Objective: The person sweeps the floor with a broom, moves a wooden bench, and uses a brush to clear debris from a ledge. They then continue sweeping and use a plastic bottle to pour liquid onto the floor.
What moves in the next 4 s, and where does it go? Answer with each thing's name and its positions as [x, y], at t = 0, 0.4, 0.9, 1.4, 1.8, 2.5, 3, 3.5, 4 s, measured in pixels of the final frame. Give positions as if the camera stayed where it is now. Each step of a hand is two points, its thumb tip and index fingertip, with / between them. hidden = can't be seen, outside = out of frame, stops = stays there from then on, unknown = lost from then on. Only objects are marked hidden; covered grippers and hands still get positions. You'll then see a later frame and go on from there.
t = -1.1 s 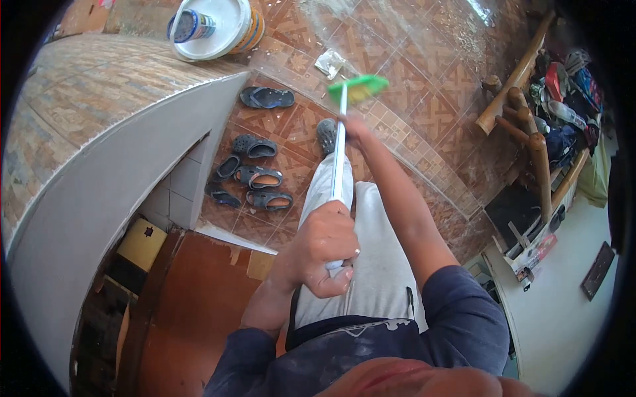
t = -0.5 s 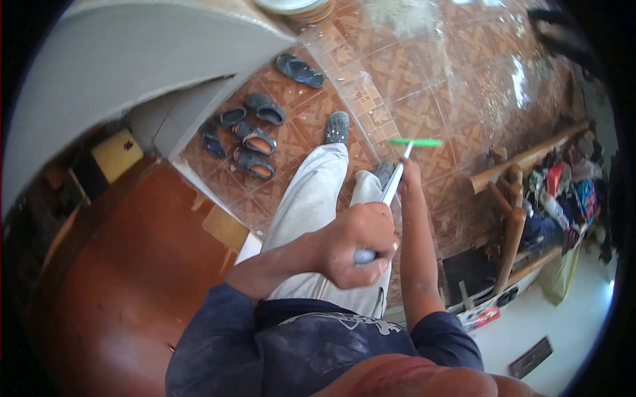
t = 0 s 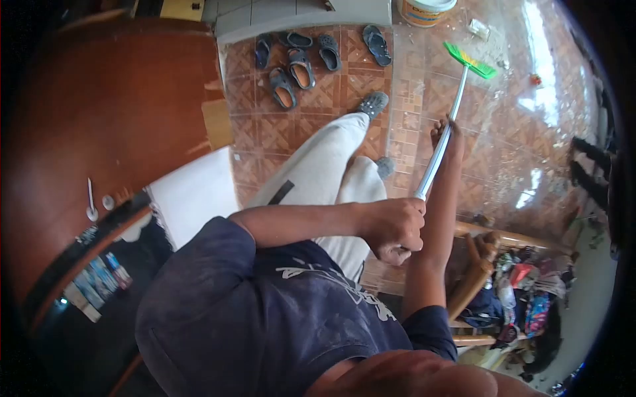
green broom with silver handle: [452, 117] [437, 194] [369, 189] [345, 149] [428, 147] [438, 169] [274, 196] [361, 219] [271, 192]
left hand: [405, 251]/[402, 245] [343, 217]/[351, 209] [229, 210]/[234, 213] [197, 195]/[201, 191] [280, 264]/[282, 266] [291, 295]/[293, 292] [266, 309]/[269, 306] [281, 305]/[285, 303] [239, 300]/[241, 298]
right hand: [451, 119]/[447, 121] [424, 248]/[423, 246] [391, 266]/[394, 263] [400, 190]/[409, 190] [476, 214]/[481, 216] [489, 220]/[493, 218] [314, 205]/[322, 201] [393, 273]/[410, 273] [304, 206]/[313, 201]

